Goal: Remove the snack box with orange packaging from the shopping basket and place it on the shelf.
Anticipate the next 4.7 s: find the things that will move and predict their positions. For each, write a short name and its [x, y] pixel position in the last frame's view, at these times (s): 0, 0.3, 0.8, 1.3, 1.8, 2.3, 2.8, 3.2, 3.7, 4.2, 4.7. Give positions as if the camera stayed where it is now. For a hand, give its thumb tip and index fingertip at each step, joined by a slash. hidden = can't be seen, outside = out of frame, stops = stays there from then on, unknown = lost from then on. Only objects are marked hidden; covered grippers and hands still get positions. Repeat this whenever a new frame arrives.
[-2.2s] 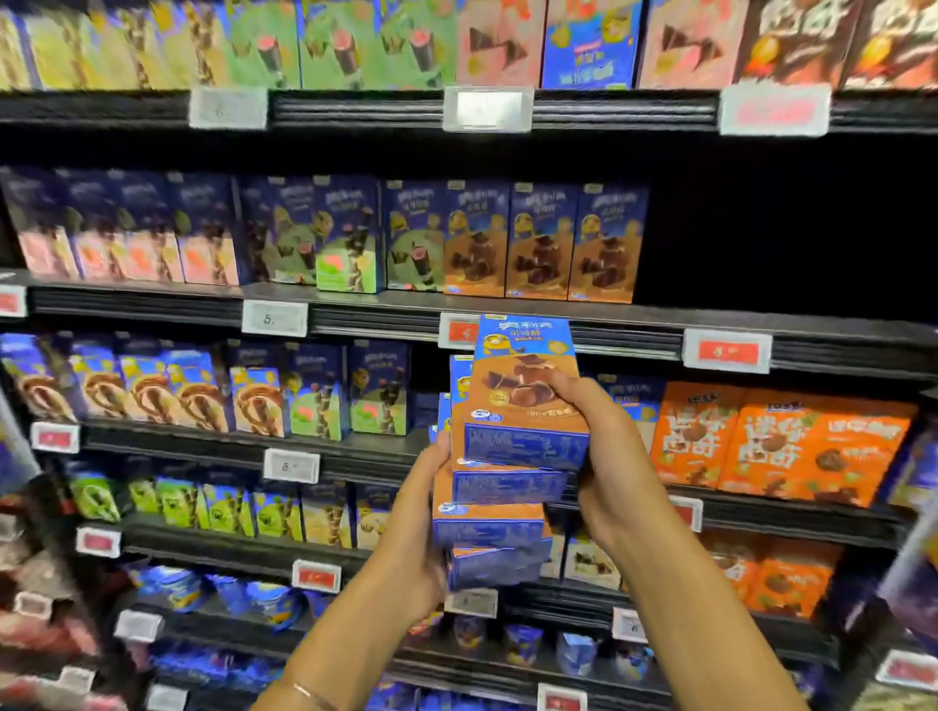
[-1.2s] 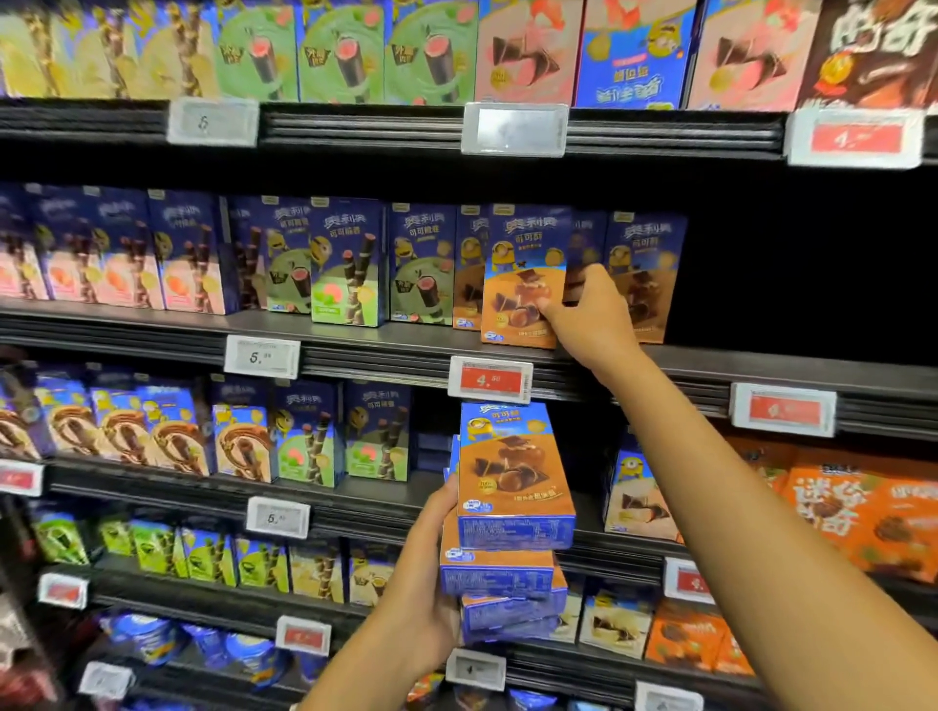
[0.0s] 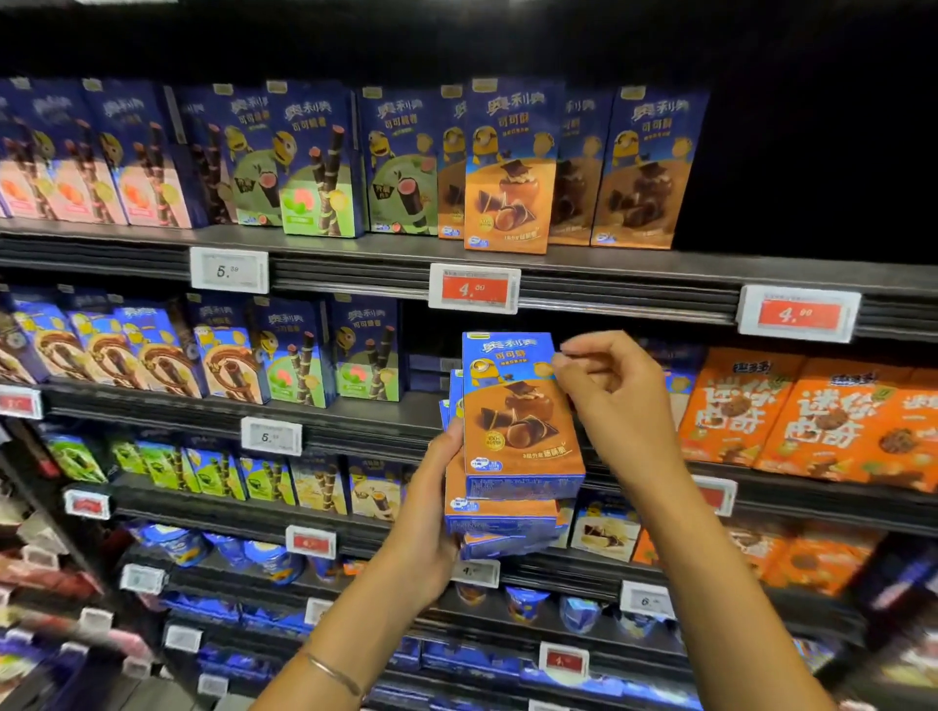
orange and blue snack box: [519, 410] [521, 417] [642, 199] [632, 175] [591, 172] [574, 170] [577, 163] stops
orange and blue snack box: [500, 510] [500, 518] [503, 451] [526, 445] [524, 452] [525, 452] [539, 447] [568, 426] [710, 163] [665, 174] [725, 147]
orange and blue snack box: [509, 540] [510, 543] [513, 539] [533, 537] [525, 542] [527, 544] [530, 541] [530, 533] [547, 463] [560, 468] [555, 331]
left hand: [460, 417]/[496, 426] [468, 421]/[500, 429] [472, 433]/[502, 433] [496, 428]/[525, 427] [493, 428]/[519, 432] [490, 426]/[516, 429] [500, 413]/[530, 421] [491, 409]/[542, 420] [495, 408]/[534, 423] [509, 407]/[541, 422] [495, 253]/[508, 271]
right hand: [555, 357]/[562, 352] [546, 389]/[543, 393] [684, 192]/[693, 164] [669, 159]/[688, 142] [616, 156]/[644, 150] [608, 161]/[642, 154] [553, 406]/[581, 382] [586, 383]/[600, 355] [750, 138]/[777, 110] [704, 149]/[731, 123] [636, 238]/[613, 246]

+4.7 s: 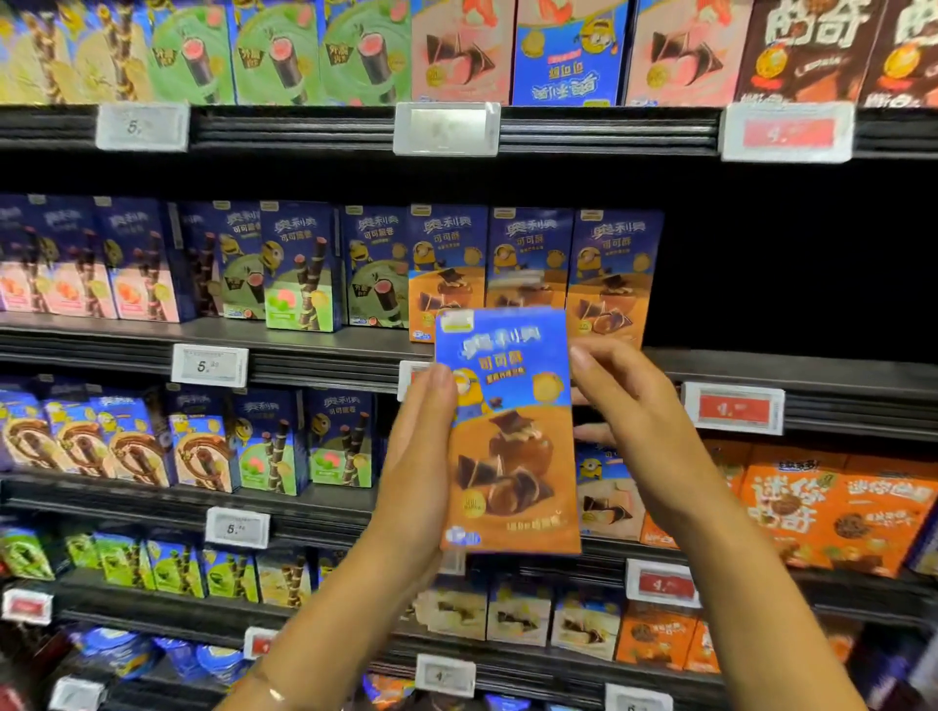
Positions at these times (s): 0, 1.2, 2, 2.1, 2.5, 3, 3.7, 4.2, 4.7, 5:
orange and blue snack box: [507, 431] [583, 286] [589, 287] [587, 286] [584, 285] [581, 285] [583, 285] [586, 284] hidden hidden
left hand: [447, 366]/[467, 370] [487, 287]/[431, 248] [486, 290]/[419, 254] [490, 290]/[418, 249] [493, 295]/[422, 256] [489, 300]/[426, 259] [476, 268]/[416, 261] [420, 266]/[387, 267] outside outside
right hand: [571, 352]/[557, 353] [593, 302]/[630, 272] [600, 306]/[641, 276] [601, 305]/[644, 275] [597, 303]/[632, 278] [599, 299]/[632, 285] [615, 284]/[631, 285] [656, 301]/[693, 277] outside outside

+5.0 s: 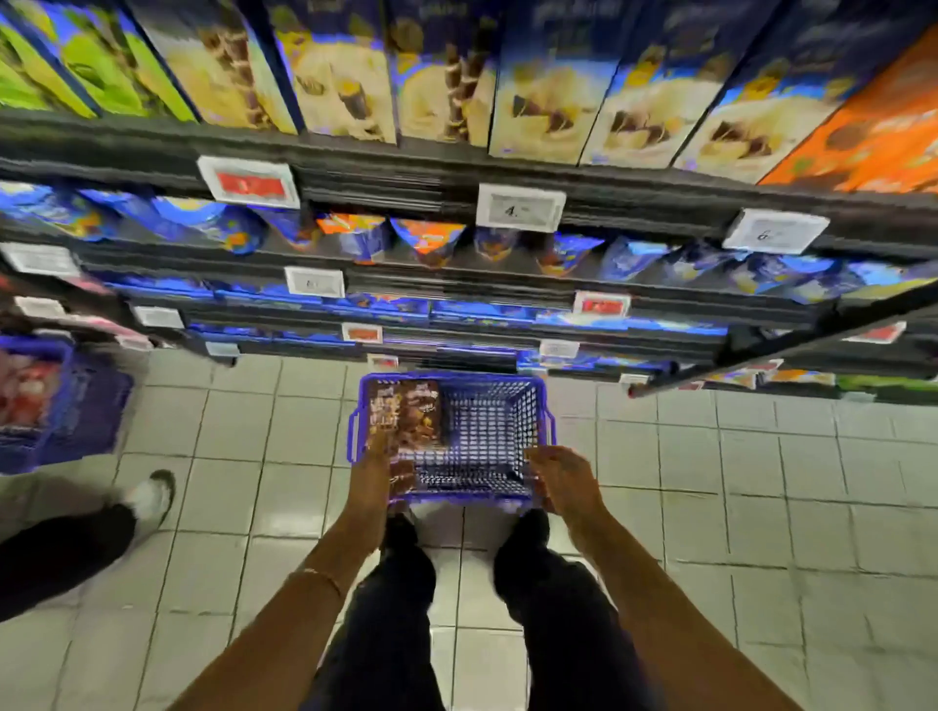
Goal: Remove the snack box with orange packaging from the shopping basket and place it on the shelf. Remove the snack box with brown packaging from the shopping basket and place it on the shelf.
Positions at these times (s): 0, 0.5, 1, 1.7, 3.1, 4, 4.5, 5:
brown mini cookie box: [421, 413] [421, 413] [422, 416] [431, 421] [469, 423] [488, 413] [479, 419] [458, 410]
brown mini cookie box: hidden hidden hidden hidden [433, 422] [455, 407] [450, 418] [435, 415]
left hand: [384, 430]/[410, 443] [392, 445]/[425, 448] [398, 454]/[418, 437] [399, 450]/[432, 435] [448, 434]/[452, 438] [470, 438]/[447, 421] [455, 416]/[449, 414] [457, 424]/[425, 397]
right hand: [528, 456]/[527, 462] [460, 430]/[457, 442] [431, 408]/[424, 406] [431, 425]/[433, 422] [465, 431]/[463, 420] [485, 428]/[474, 411] [478, 429]/[469, 420] [463, 412]/[449, 412]

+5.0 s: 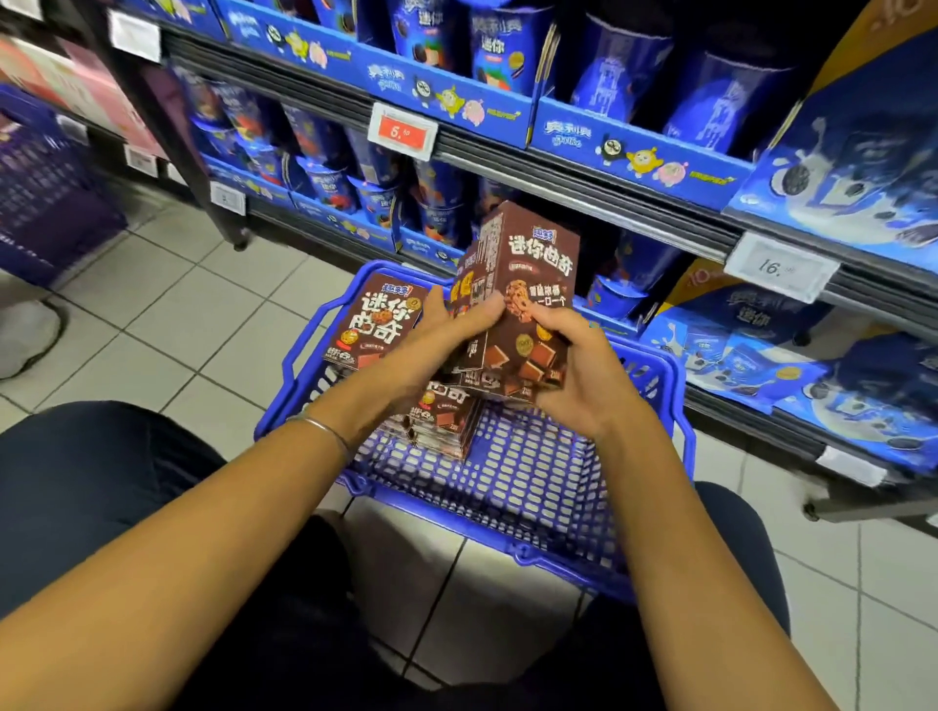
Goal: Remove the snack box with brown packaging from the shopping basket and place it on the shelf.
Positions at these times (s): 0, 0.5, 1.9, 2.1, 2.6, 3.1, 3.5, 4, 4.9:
brown mini cookie box: [520, 301] [465, 267] [397, 181] [432, 223] [419, 282] [393, 198] hidden hidden hidden
brown mini cookie box: hidden hidden [558, 273] [555, 219] [488, 229] [489, 95] hidden hidden hidden
brown mini cookie box: [469, 301] [452, 360] [417, 281] [437, 312] [453, 341] [445, 240] hidden hidden hidden
left hand: [512, 302]/[462, 290] [456, 263]/[475, 285] [383, 175]/[416, 197] [419, 211]/[444, 235] [440, 236]/[474, 260] [388, 42]/[475, 144] unknown
right hand: [528, 310]/[498, 311] [489, 271]/[450, 283] [576, 306]/[588, 295] [581, 272]/[583, 260] [523, 256]/[501, 253] [540, 132]/[496, 148] unknown

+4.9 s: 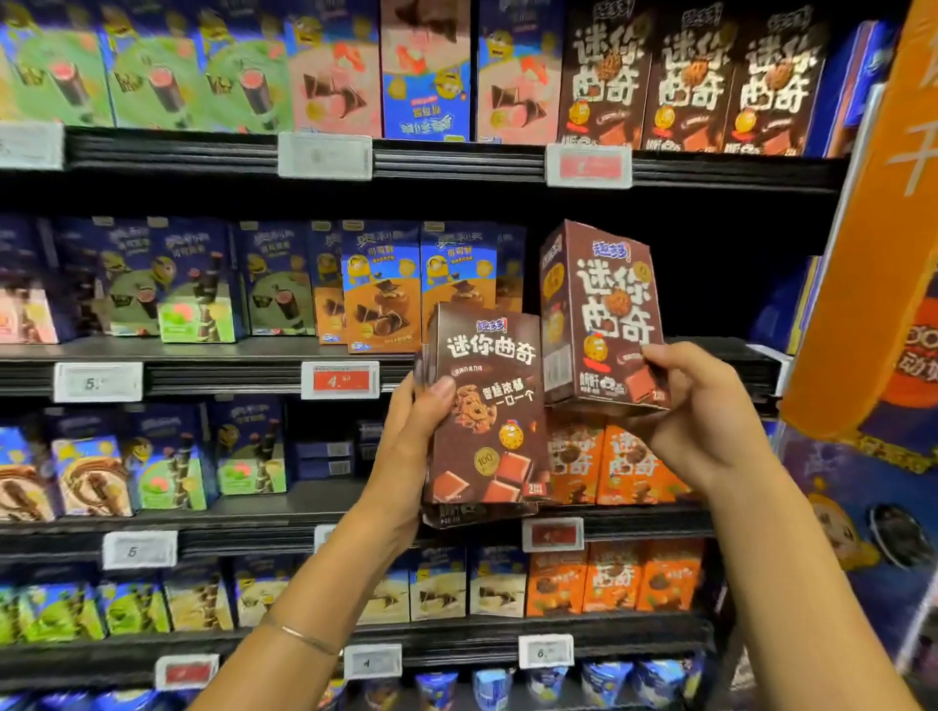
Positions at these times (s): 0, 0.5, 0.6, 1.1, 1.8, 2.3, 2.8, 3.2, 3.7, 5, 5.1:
brown mini cookie box: [488, 406] [551, 354] [560, 342] [585, 308] [586, 307] [603, 316] [614, 315] [610, 324] [673, 285] [611, 278] [607, 277]
brown mini cookie box: [604, 320] [595, 278] [591, 276] [564, 279] [562, 274] hidden hidden hidden [635, 269] stops
brown mini cookie box: [476, 513] [531, 461] [538, 450] [558, 418] [556, 410] [567, 420] [562, 434] [538, 446] [504, 358] [532, 334] [535, 336]
left hand: [455, 387]/[454, 376] [477, 342]/[501, 342] [481, 332]/[501, 331] [512, 298]/[515, 300] [507, 293]/[529, 297] [512, 306]/[544, 304] [540, 298]/[510, 303] [513, 306]/[480, 311] [477, 293]/[454, 301] [511, 270]/[494, 283] [514, 272]/[493, 284]
right hand: [641, 350]/[611, 338] [602, 298]/[608, 282] [596, 298]/[608, 283] [578, 304]/[577, 304] [569, 305]/[573, 299] [599, 312]/[574, 308] [602, 325]/[578, 322] [596, 339]/[573, 338] [661, 293]/[649, 291] [556, 292]/[639, 257] [554, 292]/[635, 259]

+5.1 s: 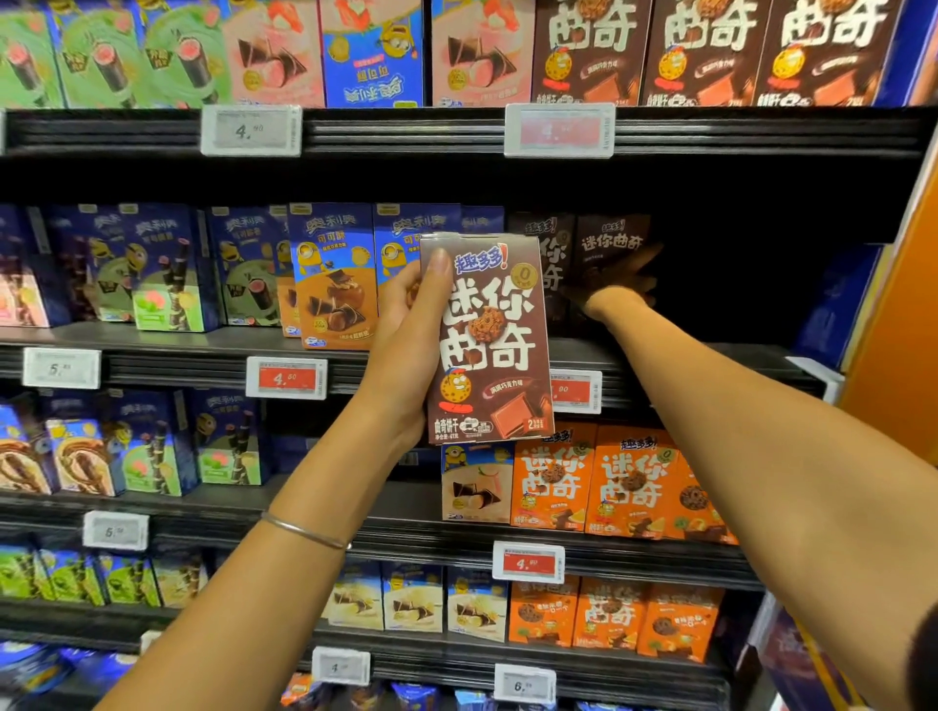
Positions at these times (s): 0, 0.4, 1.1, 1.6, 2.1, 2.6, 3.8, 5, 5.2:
brown mini cookie box: [488, 339] [479, 339] [489, 338] [537, 331] [691, 265] [697, 274] [683, 242] [661, 272] [659, 273]
brown mini cookie box: hidden hidden hidden [455, 313] [482, 302] [514, 286] [593, 266] [537, 280] [536, 278]
left hand: [452, 262]/[448, 276] [443, 263]/[442, 276] [453, 259]/[457, 277] [452, 261]/[448, 268] [454, 265]/[429, 251] [487, 241]/[466, 225] [585, 257]/[553, 227] [545, 292]/[574, 211] [542, 290]/[574, 211]
right hand: [559, 285]/[659, 247] [555, 286]/[650, 253] [594, 221]/[589, 243] [550, 334]/[566, 328] [704, 270]/[709, 270] [705, 275]/[724, 272] [602, 266]/[613, 244] [624, 270]/[659, 254] [623, 276]/[654, 260]

